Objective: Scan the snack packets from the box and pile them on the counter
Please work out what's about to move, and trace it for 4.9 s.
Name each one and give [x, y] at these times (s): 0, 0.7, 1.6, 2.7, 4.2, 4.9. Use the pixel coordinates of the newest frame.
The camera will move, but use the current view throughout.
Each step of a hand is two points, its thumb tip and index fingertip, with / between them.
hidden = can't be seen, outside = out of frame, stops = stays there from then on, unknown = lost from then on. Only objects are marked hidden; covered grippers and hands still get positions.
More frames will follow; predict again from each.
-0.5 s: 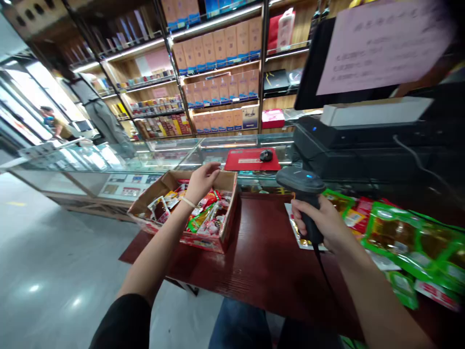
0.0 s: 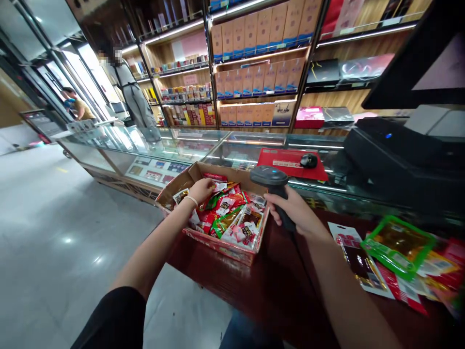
black handheld barcode scanner: [273, 185] [280, 184] [453, 244] outside outside [307, 204]
small yellow snack packet: hidden [216, 188] [331, 209] [326, 227] hidden [425, 244]
left hand: [214, 188]/[214, 186] [217, 192]/[218, 190] [336, 212]/[330, 202] [329, 229]/[320, 218] [337, 210]/[336, 202] [232, 220]/[237, 218]
right hand: [265, 194]/[271, 195] [270, 195]/[276, 195] [433, 252]/[431, 254] [446, 266]/[457, 273] [454, 256]/[456, 271] [298, 218]/[304, 219]

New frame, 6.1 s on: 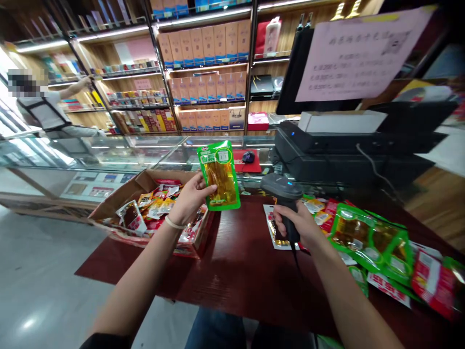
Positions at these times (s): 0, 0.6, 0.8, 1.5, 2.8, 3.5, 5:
black handheld barcode scanner: [285, 194] [318, 206] [318, 205] [309, 209] [327, 215] [415, 246] [237, 202]
green snack packet: [219, 175] [258, 197] [252, 202] [258, 210] [265, 212] [332, 221] [327, 219]
left hand: [221, 187]/[217, 175] [259, 204]/[256, 201] [255, 209]/[249, 207] [250, 211]/[250, 201] [262, 211]/[258, 205] [324, 220]/[321, 210] [169, 201]/[166, 200]
right hand: [275, 205]/[279, 208] [308, 213]/[314, 221] [308, 213]/[314, 221] [301, 215]/[308, 221] [318, 224]/[324, 221] [400, 250]/[408, 257] [228, 215]/[235, 217]

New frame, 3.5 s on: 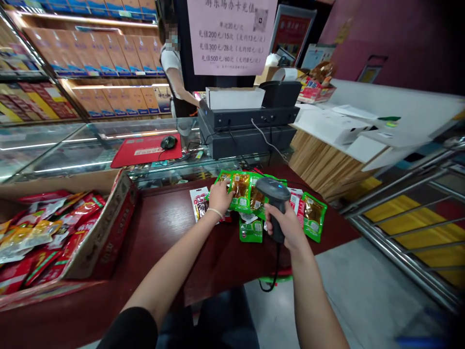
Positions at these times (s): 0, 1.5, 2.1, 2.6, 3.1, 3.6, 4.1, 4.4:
black handheld barcode scanner: [275, 197] [126, 203] [130, 203] [195, 190] [199, 194] [187, 209] [207, 187] [243, 174]
small yellow snack packet: hidden [25, 221] [23, 214] [143, 208] [161, 206] [159, 203] [164, 200] [199, 190]
left hand: [234, 192]/[232, 183] [39, 227]/[35, 227] [30, 218]/[23, 216] [139, 204]/[147, 205] [159, 201]/[163, 199] [158, 201]/[162, 197] [162, 200]/[162, 195] [198, 189]/[199, 185]
right hand: [266, 203]/[274, 205] [112, 223]/[130, 220] [117, 223]/[131, 218] [186, 201]/[196, 204] [191, 205]/[202, 203] [185, 222]/[187, 214] [201, 199]/[208, 194] [233, 181]/[242, 183]

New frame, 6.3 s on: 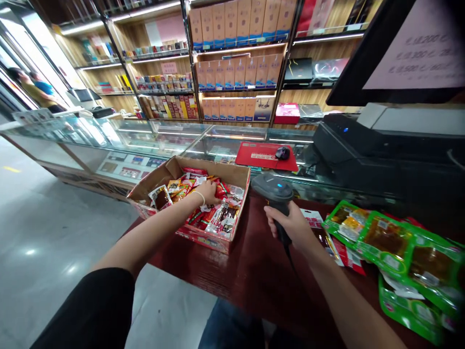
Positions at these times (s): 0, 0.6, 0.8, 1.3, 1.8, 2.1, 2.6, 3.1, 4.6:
black handheld barcode scanner: [275, 194] [305, 199] [329, 203] [374, 219] [356, 222] [344, 226] [330, 229] [371, 227] outside
red snack packet: [219, 190] [214, 168] [231, 163] [288, 211] [282, 212] [282, 214] [287, 210] [289, 211] [412, 230]
left hand: [222, 203]/[215, 189] [214, 163]/[215, 163] [229, 156]/[233, 157] [291, 206]/[302, 207] [295, 214]/[288, 205] [293, 218]/[286, 209] [294, 216]/[292, 211] [297, 215]/[290, 205] [352, 200]/[360, 192]
right hand: [264, 207]/[273, 208] [293, 214]/[298, 212] [314, 217]/[316, 213] [363, 226]/[364, 227] [345, 231]/[351, 236] [335, 236]/[338, 234] [327, 243]/[328, 235] [360, 239]/[363, 233] [450, 265]/[449, 275]

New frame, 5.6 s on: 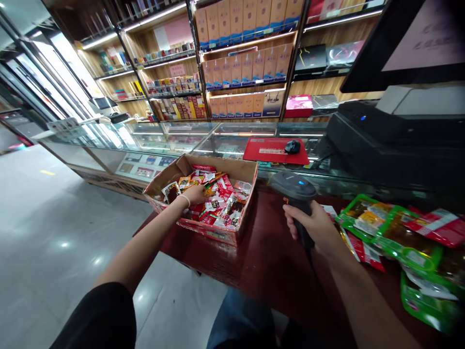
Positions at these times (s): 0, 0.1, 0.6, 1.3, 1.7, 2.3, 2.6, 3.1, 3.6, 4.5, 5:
black handheld barcode scanner: [296, 192] [302, 194] [355, 201] [340, 218] [334, 224] [380, 213] outside outside outside [270, 190] [242, 185]
small yellow snack packet: [204, 192] [209, 189] [310, 196] [295, 201] [289, 197] [305, 204] [358, 218] outside outside stops
white packet with dark snack: [171, 192] [171, 192] [171, 192] [171, 192] [171, 192] [171, 192] [171, 192] [171, 192] [171, 192] [171, 192] [180, 197]
left hand: [208, 199]/[204, 196] [213, 195]/[207, 194] [313, 197]/[308, 189] [295, 204]/[290, 196] [287, 199]/[282, 196] [303, 206]/[295, 202] [359, 219]/[349, 215] outside [463, 220]/outside [178, 182]/[179, 178] [177, 200]/[176, 188]
right hand: [283, 205]/[291, 209] [290, 206]/[295, 208] [338, 212]/[346, 218] [337, 232]/[339, 217] [331, 238]/[329, 229] [368, 225]/[372, 223] outside outside outside [258, 204]/[268, 207] [232, 199]/[242, 199]

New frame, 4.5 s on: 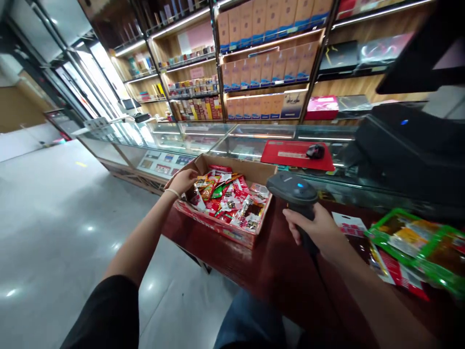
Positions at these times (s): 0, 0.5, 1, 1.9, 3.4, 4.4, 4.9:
black handheld barcode scanner: [296, 195] [266, 188] [344, 189] [457, 245] [409, 241] outside hidden
white packet with dark snack: [192, 195] [197, 195] [255, 163] [332, 206] [309, 201] [337, 203] outside
left hand: [198, 180]/[199, 177] [195, 197]/[195, 186] [239, 163]/[241, 159] [321, 210]/[316, 202] [324, 213]/[315, 207] [348, 219]/[335, 211] outside
right hand: [283, 209]/[292, 213] [255, 201]/[265, 202] [323, 204]/[334, 211] [433, 249]/[439, 258] [393, 251]/[398, 245] [454, 261]/[458, 255] outside

